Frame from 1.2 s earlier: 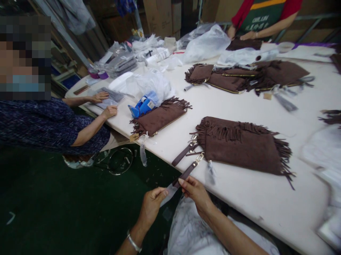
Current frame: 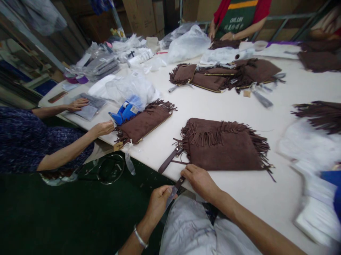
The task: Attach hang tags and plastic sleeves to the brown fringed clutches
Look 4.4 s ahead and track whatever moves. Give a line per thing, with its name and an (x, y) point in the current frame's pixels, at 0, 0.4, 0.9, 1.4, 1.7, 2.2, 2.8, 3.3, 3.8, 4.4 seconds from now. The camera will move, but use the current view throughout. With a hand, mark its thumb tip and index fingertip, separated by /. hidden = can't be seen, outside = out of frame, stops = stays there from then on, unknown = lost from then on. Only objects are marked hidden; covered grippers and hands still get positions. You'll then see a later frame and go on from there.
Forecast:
long clear plastic sleeve: (171, 197) (182, 189) (184, 203) (185, 200) (186, 201) (187, 200) (188, 200) (187, 201) (184, 203) (188, 185)
left hand: (172, 187)/(176, 189) (183, 178)/(186, 179) (192, 172)/(194, 175) (192, 169)/(192, 173) (190, 181)/(191, 189) (193, 177)/(193, 179) (195, 176)/(194, 179) (190, 177)/(188, 178) (190, 178)/(188, 178) (192, 184)/(190, 181)
right hand: (186, 177)/(184, 178) (189, 175)/(187, 176) (195, 183)/(191, 179) (199, 176)/(192, 173) (198, 170)/(193, 169) (198, 166)/(193, 164) (197, 178)/(197, 183) (194, 177)/(196, 183) (202, 177)/(193, 176) (197, 178)/(193, 180)

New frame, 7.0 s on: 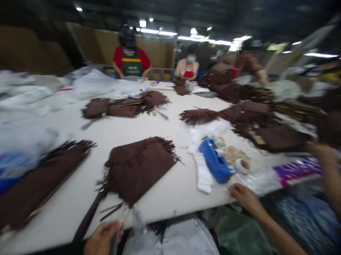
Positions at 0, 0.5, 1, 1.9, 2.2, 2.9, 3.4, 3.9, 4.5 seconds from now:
long clear plastic sleeve: (118, 230) (111, 247) (108, 253) (108, 249) (109, 248) (114, 246) (114, 251) (109, 254) outside
piece of clear tape: (228, 188) (117, 219) (114, 222) (114, 218) hidden hidden hidden hidden hidden
left hand: (125, 216)/(122, 221) (116, 222)/(116, 222) (113, 225)/(113, 223) (114, 217)/(115, 222) (114, 215)/(116, 221) (112, 217)/(115, 222) (112, 217)/(114, 223) (108, 218)/(110, 224) (111, 216)/(112, 223)
right hand: (228, 186)/(231, 192) (123, 221)/(121, 222) (117, 218)/(114, 223) (121, 215)/(112, 220) (123, 214)/(113, 213) (125, 216)/(114, 214) (124, 215)/(115, 213) (122, 214)/(113, 219) (122, 217)/(121, 219)

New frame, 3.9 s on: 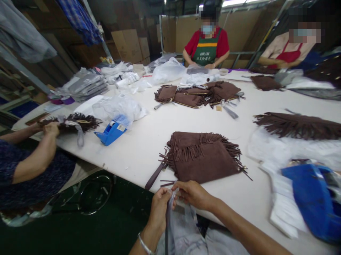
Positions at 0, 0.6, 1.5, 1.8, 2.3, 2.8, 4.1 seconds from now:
long clear plastic sleeve: (170, 218) (169, 219) (177, 201) (179, 193) (179, 197) (172, 221) (176, 199)
left hand: (172, 190)/(171, 195) (173, 190)/(172, 195) (175, 193)/(175, 198) (179, 201)/(183, 204) (177, 195)/(178, 199) (177, 197)/(179, 199) (178, 197)/(177, 205)
right hand: (181, 194)/(173, 192) (180, 196)/(178, 197) (184, 194)/(182, 198) (179, 188)/(182, 197) (179, 189)/(181, 195) (179, 191)/(182, 196) (183, 199)/(177, 202)

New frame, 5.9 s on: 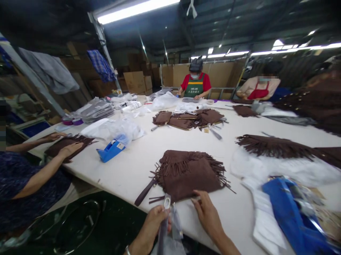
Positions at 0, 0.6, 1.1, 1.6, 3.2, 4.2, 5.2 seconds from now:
brown fringed clutch: (189, 174) (175, 182) (226, 151) (271, 124) stops
brown fringed clutch: hidden hidden (190, 163) (189, 167) (186, 175) stops
long clear plastic sleeve: (164, 225) hidden hidden hidden hidden hidden (235, 124)
small clear plastic sleeve: hidden hidden hidden hidden (268, 236) (288, 246) (205, 227)
right hand: (194, 201)/(193, 196) (187, 194)/(186, 192) unknown

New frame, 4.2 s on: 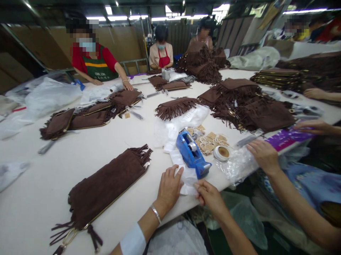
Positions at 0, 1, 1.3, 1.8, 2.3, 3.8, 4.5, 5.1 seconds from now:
brown fringed clutch: (109, 188) (109, 188) (109, 188) (109, 188) (109, 188) (97, 190) (98, 189) (100, 188)
small clear plastic sleeve: (189, 183) (127, 236) outside outside outside outside outside outside
left hand: (180, 182)/(183, 169) (115, 244)/(118, 244) outside/(106, 254) outside outside outside outside outside
right hand: (196, 185)/(196, 190) (132, 220)/(138, 222) (109, 245)/(121, 247) outside (81, 247)/(89, 239) outside outside/(81, 254) outside/(84, 250)

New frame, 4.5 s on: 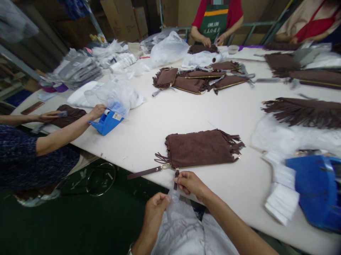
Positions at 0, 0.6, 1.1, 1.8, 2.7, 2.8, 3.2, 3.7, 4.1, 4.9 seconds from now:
brown fringed clutch: (200, 149) (201, 149) (202, 148) (194, 155) (193, 154) (193, 154) (194, 155) (191, 160) stops
small clear plastic sleeve: (174, 198) (179, 197) (180, 192) (172, 196) (176, 196) (175, 196) (175, 197) (176, 203) (179, 205) (174, 202)
left hand: (169, 196)/(169, 202) (178, 189)/(182, 191) (181, 187)/(183, 190) (172, 188)/(176, 193) (167, 184)/(172, 184) (169, 187)/(172, 184) (174, 188)/(175, 187) (169, 193)/(174, 194) (173, 199)/(179, 201) (172, 204)/(173, 208)
right hand: (174, 179)/(181, 182) (177, 178)/(183, 182) (179, 169)/(183, 177) (173, 181)/(176, 190) (179, 186)/(178, 191) (179, 186)/(178, 192) (178, 191)/(178, 196) (180, 197)/(181, 203) (182, 194)/(182, 201) (175, 189)/(176, 195)

